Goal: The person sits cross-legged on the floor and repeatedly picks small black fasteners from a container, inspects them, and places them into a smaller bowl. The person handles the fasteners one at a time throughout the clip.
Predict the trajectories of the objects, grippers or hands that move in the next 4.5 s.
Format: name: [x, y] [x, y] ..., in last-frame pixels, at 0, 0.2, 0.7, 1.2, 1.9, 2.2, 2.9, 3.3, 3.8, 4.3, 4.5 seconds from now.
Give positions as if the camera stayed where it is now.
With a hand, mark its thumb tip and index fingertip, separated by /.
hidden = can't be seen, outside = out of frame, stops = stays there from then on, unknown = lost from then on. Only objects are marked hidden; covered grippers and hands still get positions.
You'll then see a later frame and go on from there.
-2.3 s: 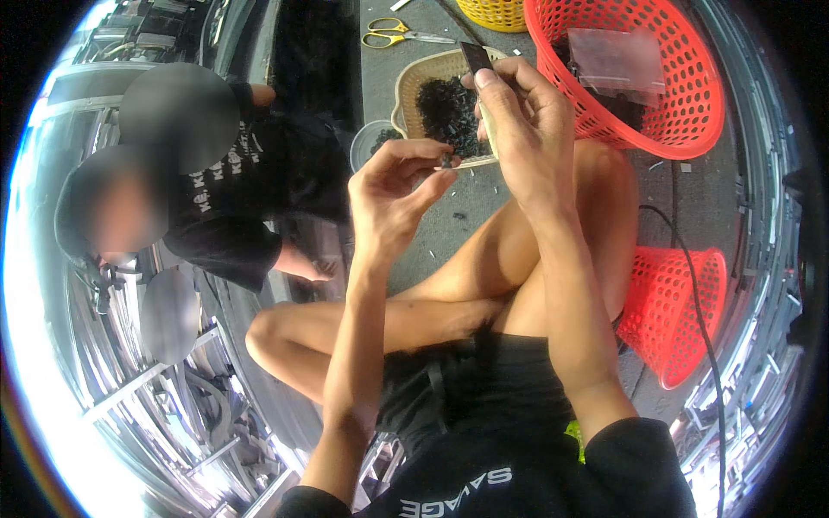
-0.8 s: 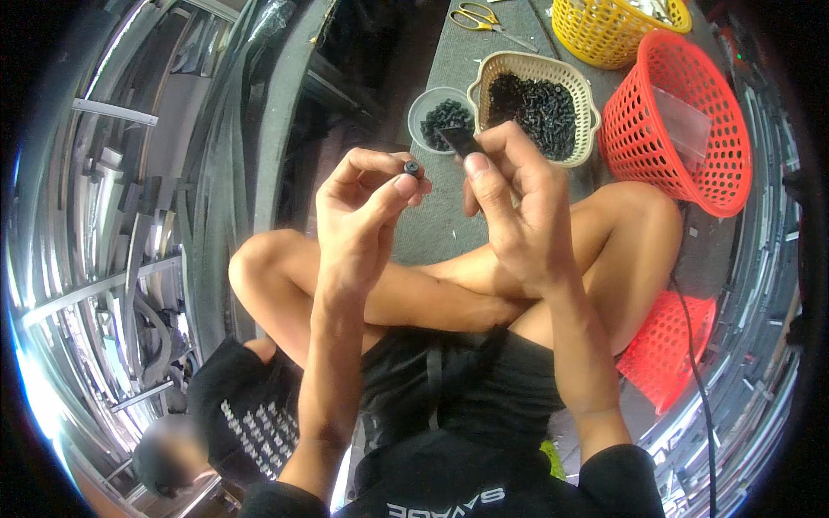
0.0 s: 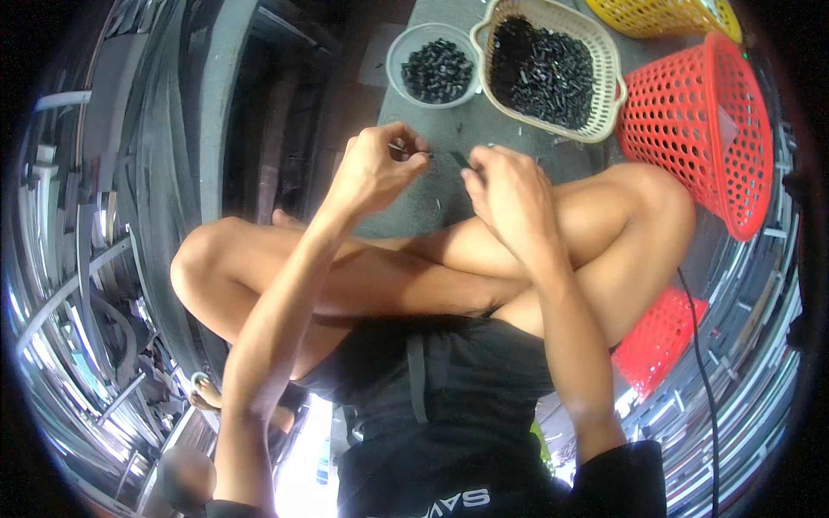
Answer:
knife with pale handle: [465, 163] [458, 150] [439, 158] [435, 158] [447, 175] [452, 182] [480, 160] [465, 142] [543, 105] [636, 89] [636, 84]
small black fastener: [412, 152] [420, 151] [420, 153] [420, 151] hidden hidden [446, 122] [424, 113] [429, 120] [428, 118] [426, 99]
left hand: [421, 155]/[415, 149] [427, 156]/[423, 149] [422, 156]/[416, 148] [425, 156]/[417, 147] [419, 151]/[416, 143] [423, 162]/[423, 152] [435, 126]/[439, 113] [415, 122]/[409, 110] [425, 134]/[419, 115] [418, 120]/[415, 109] [421, 102]/[418, 92]
right hand: [471, 167]/[479, 165] [471, 158]/[470, 152] [452, 167]/[452, 170] [444, 168]/[449, 167] [433, 157]/[435, 163] [451, 155]/[452, 154] [478, 137]/[486, 133] [464, 119]/[475, 116] [545, 80]/[546, 94] [656, 69]/[640, 73] [657, 69]/[646, 71]

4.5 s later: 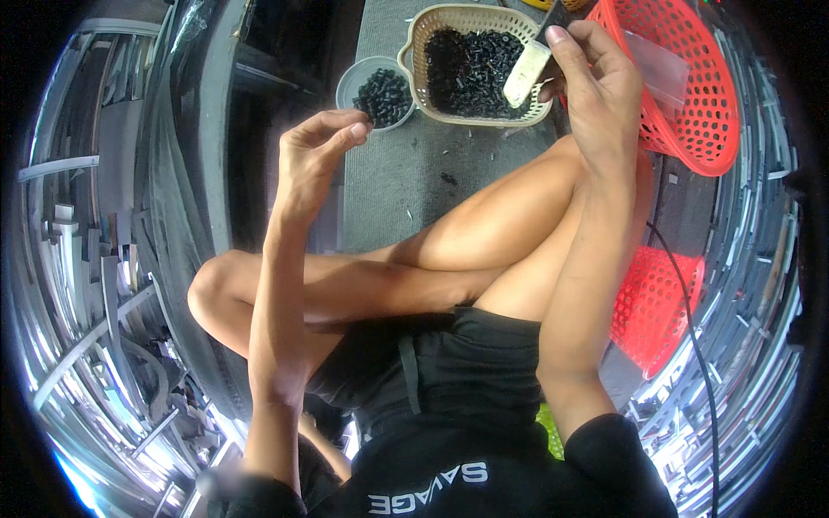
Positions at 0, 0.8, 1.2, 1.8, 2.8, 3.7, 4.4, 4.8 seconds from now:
knife with pale handle: [538, 53] [537, 50] [529, 50] [504, 54] [396, 170] [390, 177] stops
left hand: [363, 129]/[361, 122] [447, 144]/[446, 135] [469, 102]/[459, 86] [454, 104]/[451, 101] [382, 181]/[379, 175] stops
right hand: [550, 30]/[545, 37] [556, 31]/[556, 44] [544, 31]/[542, 39] [513, 31]/[509, 48] [410, 167]/[412, 168] [403, 180]/[405, 177] stops

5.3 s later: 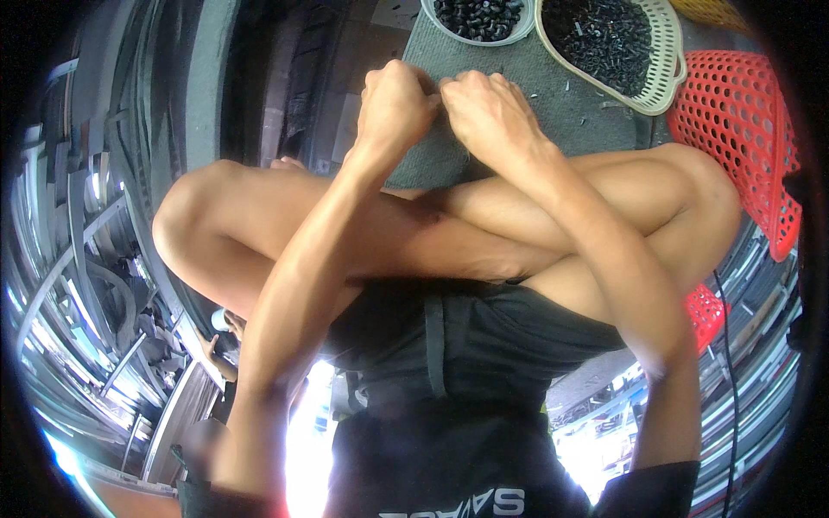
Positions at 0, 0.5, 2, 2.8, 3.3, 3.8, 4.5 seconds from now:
knife with pale handle: [454, 93] [456, 89] [476, 124] [512, 83] [513, 76] [517, 86] [480, 133]
small black fastener: [440, 96] [439, 95] [437, 93] [442, 97] [460, 89] [467, 75] [434, 90]
left hand: [435, 95]/[425, 86] [441, 101]/[425, 91] [440, 99]/[425, 88] [448, 105]/[453, 87] [462, 87]/[459, 77] [463, 70]/[464, 64] [441, 95]/[433, 86]
right hand: [451, 97]/[457, 105] [471, 96]/[471, 90] [470, 96]/[469, 94] [511, 60]/[519, 60] [511, 50]/[524, 58] [513, 64]/[524, 66] [478, 107]/[476, 103]

